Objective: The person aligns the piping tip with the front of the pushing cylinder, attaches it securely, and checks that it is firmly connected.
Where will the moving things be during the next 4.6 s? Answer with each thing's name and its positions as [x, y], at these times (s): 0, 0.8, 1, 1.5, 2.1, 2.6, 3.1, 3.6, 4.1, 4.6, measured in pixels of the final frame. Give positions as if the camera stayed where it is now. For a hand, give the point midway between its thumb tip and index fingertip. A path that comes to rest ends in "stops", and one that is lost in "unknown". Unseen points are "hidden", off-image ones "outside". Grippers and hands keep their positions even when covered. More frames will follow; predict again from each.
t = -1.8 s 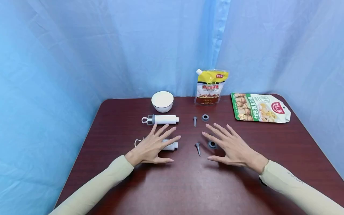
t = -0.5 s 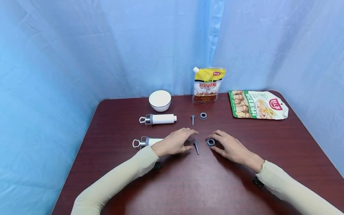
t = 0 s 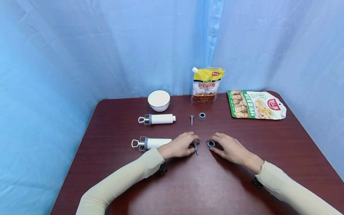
narrow gray piping tip: [196, 149] [197, 152] [199, 151] [199, 147] [198, 137] [198, 136] [200, 136] [204, 139] stops
gray screw ring: [211, 144] [211, 146] [211, 147] [210, 145] [209, 137] [203, 136] [200, 136] [198, 137] stops
left hand: [201, 144] [198, 149] [199, 149] [200, 145] [198, 135] [197, 135] [198, 135] [199, 137] [197, 137] [192, 137]
right hand: [211, 145] [212, 147] [212, 147] [213, 145] [212, 137] [207, 136] [203, 136] [202, 137] stops

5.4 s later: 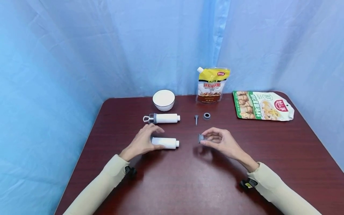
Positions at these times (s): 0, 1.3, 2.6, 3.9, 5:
white piping syringe cylinder: [160, 143] [167, 143] [174, 145] [176, 146] [177, 147]
narrow gray piping tip: [207, 139] [205, 142] [204, 145] [205, 142] [207, 143]
gray screw ring: [201, 138] [200, 142] [197, 144] [197, 142] [199, 145]
left hand: [167, 139] [165, 144] [173, 146] [174, 145] [176, 148]
right hand: [205, 138] [203, 142] [199, 145] [199, 142] [200, 141]

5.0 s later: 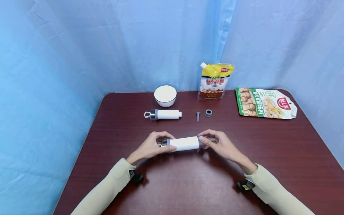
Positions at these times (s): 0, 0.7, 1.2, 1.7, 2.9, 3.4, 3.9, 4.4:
white piping syringe cylinder: [179, 144] [178, 144] [179, 142] [178, 142] [176, 140] stops
narrow gray piping tip: [209, 140] [208, 139] [207, 138] [206, 138] [203, 139] stops
gray screw ring: [201, 142] [200, 140] [199, 140] [199, 139] [196, 140] stops
left hand: [178, 144] [177, 143] [178, 142] [177, 141] [174, 139] [172, 140] [172, 140] [172, 136]
right hand: [202, 138] [201, 138] [201, 138] [200, 138] [197, 139] stops

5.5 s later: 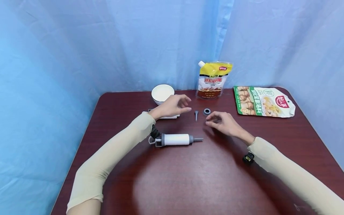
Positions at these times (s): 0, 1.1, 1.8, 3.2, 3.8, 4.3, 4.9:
narrow gray piping tip: [196, 115] [196, 116] [197, 119] [197, 111] [200, 123] [203, 126] [202, 127]
gray screw ring: [207, 112] [208, 112] [207, 114] [204, 114] [200, 122] [197, 125] [196, 127]
left hand: [193, 106] [201, 114] [198, 115] [196, 111] [198, 122] [197, 126] [196, 127]
right hand: [209, 121] [208, 111] [208, 114] [207, 115] [204, 124] [201, 126] [199, 127]

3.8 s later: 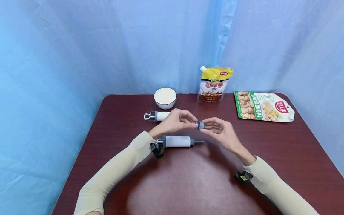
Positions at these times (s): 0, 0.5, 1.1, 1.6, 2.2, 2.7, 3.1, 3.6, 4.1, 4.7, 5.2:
white piping syringe cylinder: [163, 116] [163, 116] [163, 116] [163, 116] [163, 116] [164, 115] [165, 115] [166, 116] [173, 121] [175, 127] [175, 131]
narrow gray piping tip: [202, 125] [204, 128] [203, 130] [205, 130] [206, 130] [207, 130] [207, 131] [206, 131] stops
gray screw ring: [201, 125] [198, 128] [197, 129] [199, 128] [200, 127] [201, 128] [200, 128] [200, 128] [199, 128] [199, 130] [199, 132]
left hand: [199, 125] [198, 128] [197, 130] [185, 124] [164, 114] [163, 116] [163, 117] [164, 118] [170, 124] [173, 130] [174, 131]

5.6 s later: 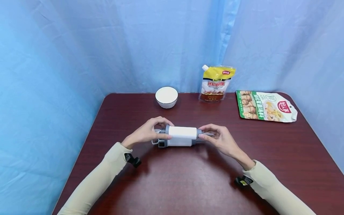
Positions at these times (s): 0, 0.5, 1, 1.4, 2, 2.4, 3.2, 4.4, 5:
narrow gray piping tip: [207, 134] [208, 133] [207, 131] [207, 132] [207, 131] [209, 133] [207, 133] [209, 130] [208, 127]

